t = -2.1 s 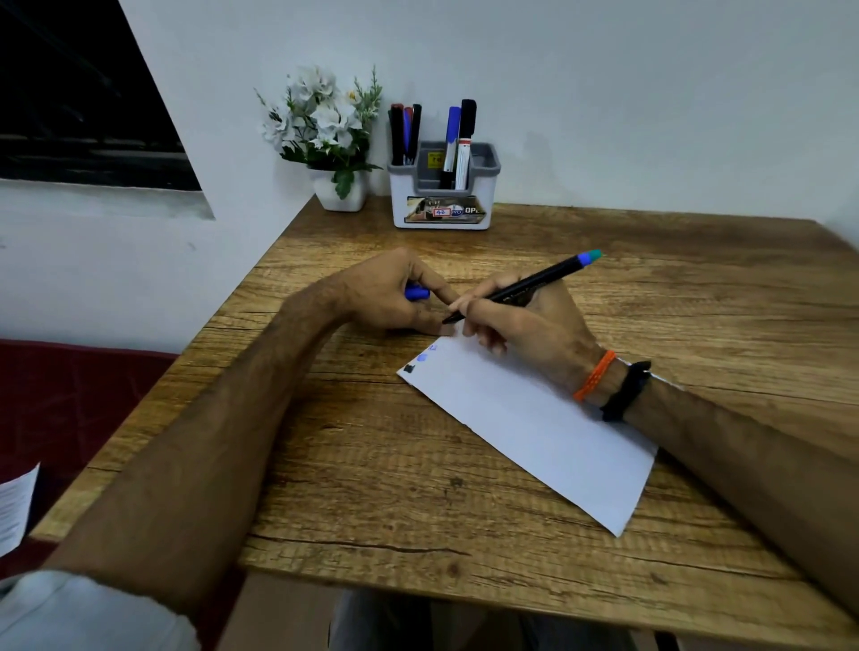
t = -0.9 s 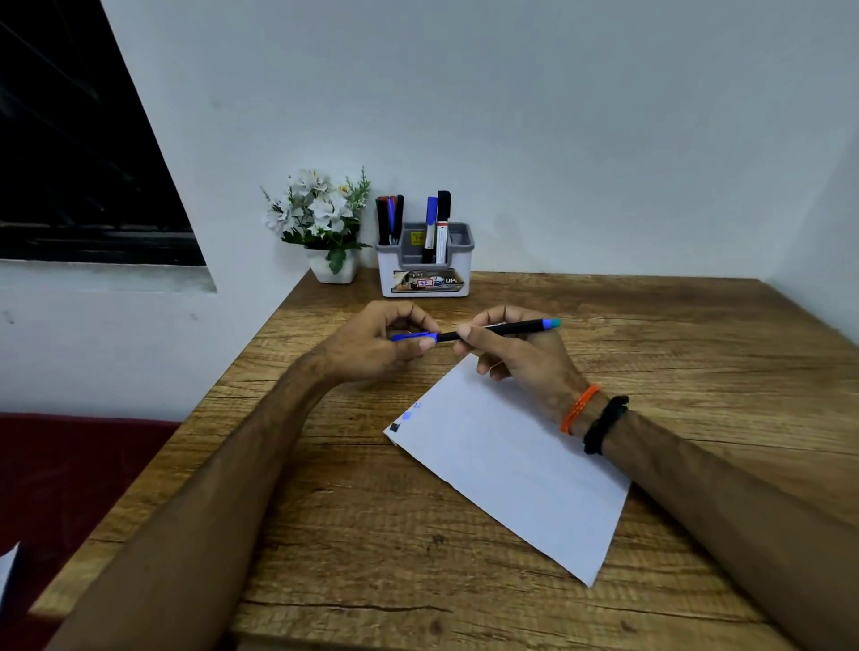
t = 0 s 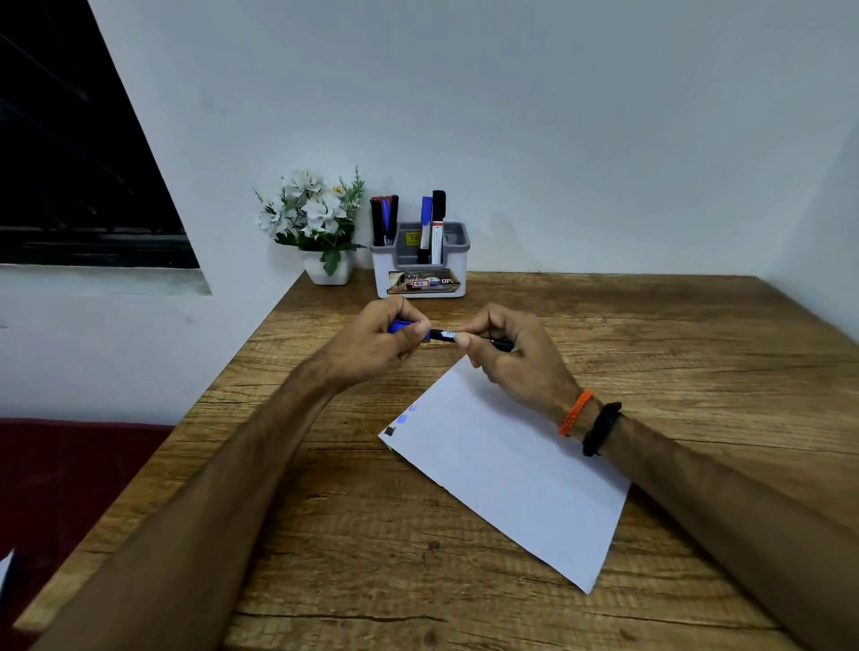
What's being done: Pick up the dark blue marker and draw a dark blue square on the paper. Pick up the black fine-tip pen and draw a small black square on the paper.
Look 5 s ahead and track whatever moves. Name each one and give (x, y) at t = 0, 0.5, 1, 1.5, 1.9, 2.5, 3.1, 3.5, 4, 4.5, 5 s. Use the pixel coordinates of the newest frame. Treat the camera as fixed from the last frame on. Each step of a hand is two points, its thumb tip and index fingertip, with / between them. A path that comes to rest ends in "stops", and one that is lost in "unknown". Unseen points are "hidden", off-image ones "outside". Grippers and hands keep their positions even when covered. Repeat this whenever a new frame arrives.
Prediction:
blue-capped marker pen: (451, 336) (442, 321) (441, 315) (456, 259) (469, 185) (458, 222) stops
black fine-tip pen: (377, 223) (377, 223) (377, 223) (377, 223) (377, 223) (377, 223) (376, 218) (391, 184) (423, 291) (462, 317) (465, 329)
left hand: (425, 326)/(424, 332) (435, 295)/(406, 260) (447, 283)/(409, 245) (420, 329)/(394, 314) (418, 327)/(395, 307) (419, 328)/(395, 309) (407, 322)/(382, 305) (407, 322)/(382, 305) (408, 275)/(409, 277) (435, 336)/(433, 330) (460, 337)/(471, 350)
right hand: (459, 336)/(461, 342) (441, 339)/(441, 268) (429, 336)/(434, 226) (445, 272)/(460, 180) (455, 200)/(489, 115) (456, 213)/(455, 174) (363, 226)/(386, 223) (383, 170)/(398, 179) (416, 301)/(424, 298) (465, 317)/(466, 316) (440, 315)/(453, 335)

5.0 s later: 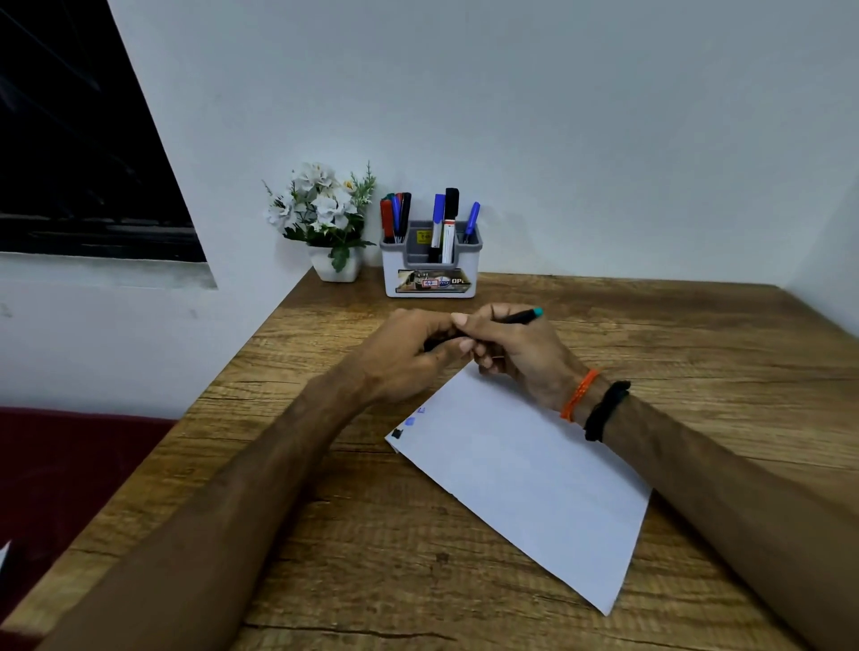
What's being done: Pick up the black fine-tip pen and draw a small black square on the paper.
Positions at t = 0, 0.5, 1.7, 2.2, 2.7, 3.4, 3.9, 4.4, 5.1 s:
black fine-tip pen: (478, 330) (481, 329) (497, 357) (492, 364) (492, 364) (494, 367) (496, 366) (518, 337) (522, 325)
left hand: (472, 339)/(484, 353) (479, 337)/(494, 340) (427, 427)/(452, 367) (423, 428)/(454, 368) (427, 425)/(455, 365) (425, 424)/(455, 363) (426, 426)/(456, 366) (428, 372)/(433, 342) (432, 335)/(437, 327)
right hand: (452, 315)/(465, 336) (458, 319)/(481, 336) (442, 381)/(438, 381) (445, 388)/(440, 389) (445, 388)/(441, 390) (444, 390)/(444, 391) (448, 388)/(447, 391) (472, 339)/(457, 347) (488, 321)/(494, 318)

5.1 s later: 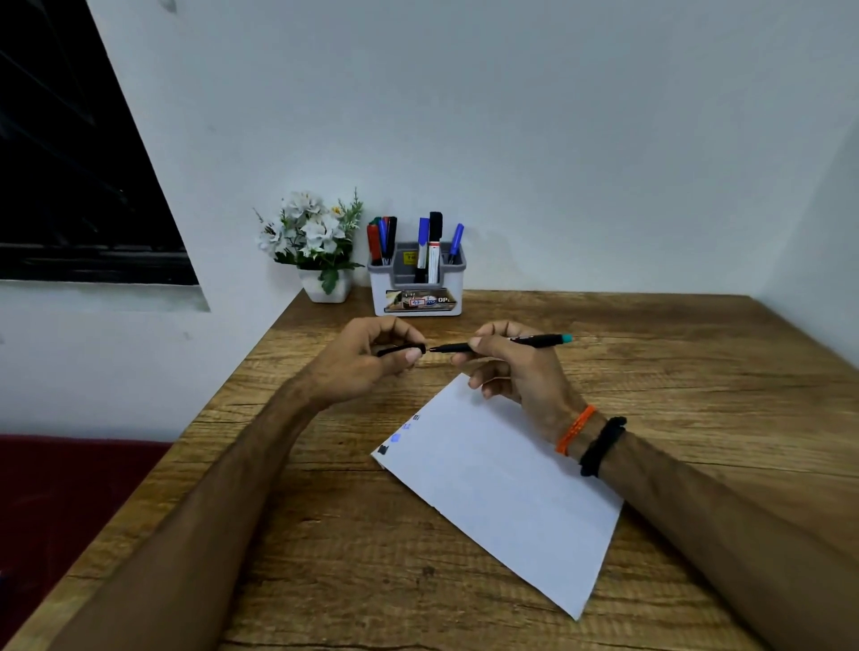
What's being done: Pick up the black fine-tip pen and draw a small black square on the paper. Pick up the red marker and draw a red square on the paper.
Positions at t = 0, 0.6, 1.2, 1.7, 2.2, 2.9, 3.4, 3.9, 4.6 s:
black fine-tip pen: (502, 344) (444, 349) (442, 349) (435, 336) (443, 336) (464, 231) (465, 208) (455, 238) (455, 238)
left hand: (418, 355)/(422, 347) (416, 336)/(420, 339) (413, 328)/(415, 339) (418, 310)/(391, 281) (438, 307)/(405, 271) (424, 335)/(393, 322) (424, 337)/(393, 321) (423, 337)/(392, 322) (393, 332)/(357, 322)
right hand: (470, 340)/(476, 338) (462, 344)/(452, 345) (450, 348)/(453, 358) (436, 353)/(441, 321) (436, 353)/(434, 252) (454, 246)/(475, 164) (450, 222)/(483, 148) (442, 238)/(445, 202) (366, 255)/(382, 237)

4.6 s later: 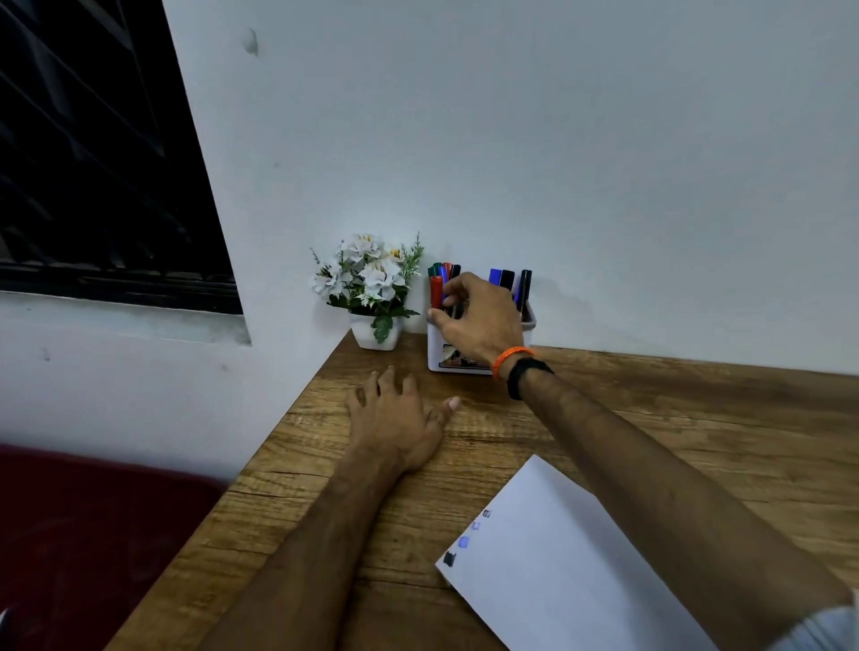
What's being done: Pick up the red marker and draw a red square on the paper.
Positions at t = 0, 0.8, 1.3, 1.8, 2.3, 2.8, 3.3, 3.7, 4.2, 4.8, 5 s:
red-capped marker pen: (436, 295) (483, 330) (508, 427) (549, 412) (564, 430) (560, 429) (581, 435) (580, 468) (575, 476) stops
left hand: (453, 395)/(409, 376) (452, 346)/(447, 353) (480, 384)/(472, 376) (518, 428)/(516, 451) (537, 433)/(552, 459) (553, 452)/(544, 451) (493, 531)/(510, 465) stops
right hand: (429, 306)/(446, 287) (470, 310)/(479, 306) (503, 448)/(512, 427) (521, 408)/(521, 423) (518, 404)/(549, 436) (525, 405)/(556, 430) (550, 422)/(512, 433) (518, 482)/(511, 482) (517, 488)/(513, 494) stops

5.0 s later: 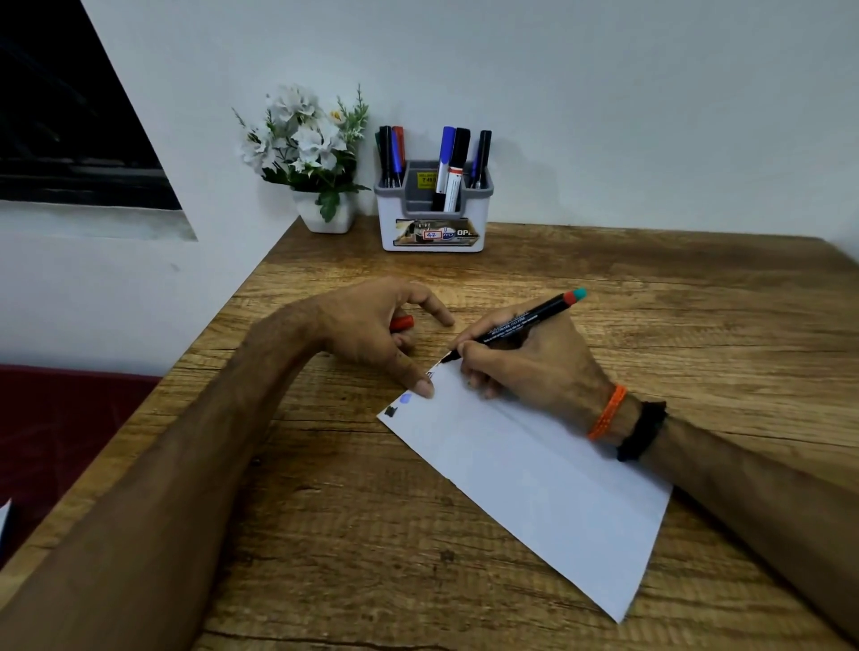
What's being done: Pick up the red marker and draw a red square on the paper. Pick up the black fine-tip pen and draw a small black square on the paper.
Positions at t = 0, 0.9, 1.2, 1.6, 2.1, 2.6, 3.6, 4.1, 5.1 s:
red-capped marker pen: (514, 326) (515, 326) (531, 307) (541, 288) (531, 281) (478, 282) (461, 273) (485, 228) (472, 157)
left hand: (433, 387)/(456, 325) (431, 388)/(456, 326) (433, 381)/(452, 325) (428, 301)/(460, 298) (436, 290)/(450, 284) (439, 273)/(448, 273) (472, 229)/(422, 176) (455, 255)/(416, 233) (449, 277)/(413, 258)
right hand: (461, 345)/(459, 348) (465, 346)/(460, 350) (473, 322)/(466, 327) (510, 286)/(473, 290) (501, 276)/(511, 276) (499, 276)/(483, 272) (456, 300)/(476, 157) (475, 253)/(494, 115) (482, 166)/(479, 117)

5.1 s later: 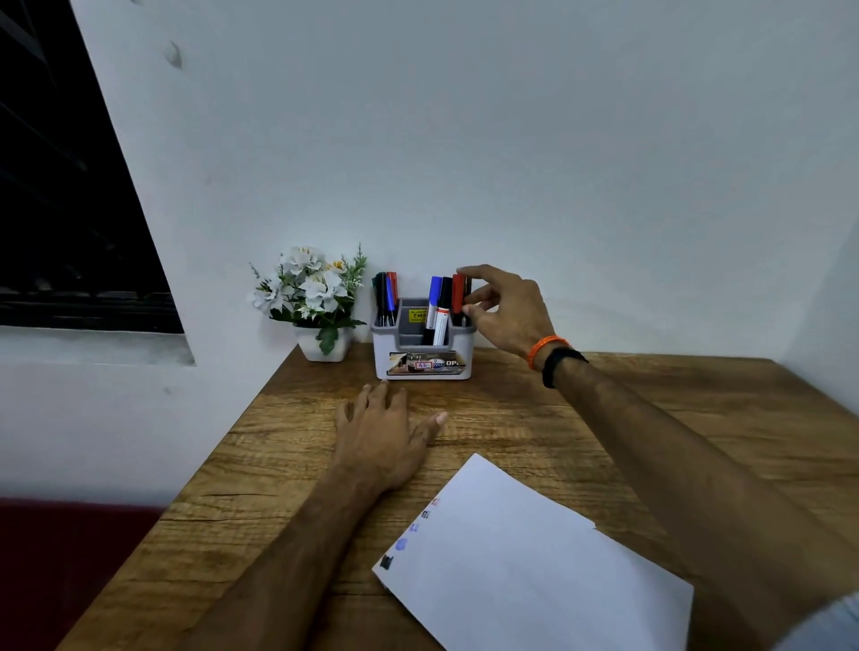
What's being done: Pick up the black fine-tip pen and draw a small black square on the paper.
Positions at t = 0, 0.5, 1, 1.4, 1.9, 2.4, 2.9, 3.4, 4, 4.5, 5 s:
black fine-tip pen: (381, 298) (381, 298) (381, 298) (384, 299) (412, 296) (459, 428) (451, 423) (487, 416) (494, 428) (520, 424) (514, 454)
left hand: (441, 411)/(406, 388) (399, 402)/(360, 378) (393, 402)/(353, 383) (394, 401)/(354, 383) (390, 354)/(372, 347) (448, 421)/(436, 408) (421, 421)/(417, 411) (479, 436)/(476, 458) (487, 436)/(491, 453) (443, 522)/(448, 455) (432, 534)/(445, 456)
right hand: (466, 308)/(462, 269) (410, 314)/(407, 286) (378, 310)/(382, 270) (367, 313)/(388, 299) (391, 275)/(394, 267) (449, 454)/(459, 418) (466, 437)/(465, 424) (460, 402)/(470, 433) (463, 406)/(492, 436) (492, 402)/(467, 417) (467, 470)/(457, 469)

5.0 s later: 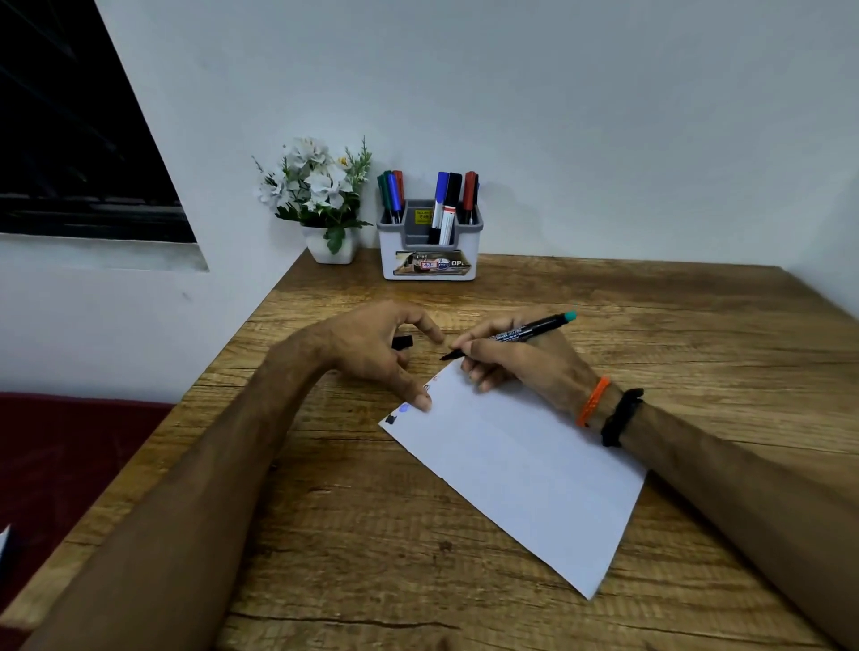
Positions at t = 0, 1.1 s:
left hand: (432, 398)/(446, 339) (436, 395)/(450, 322)

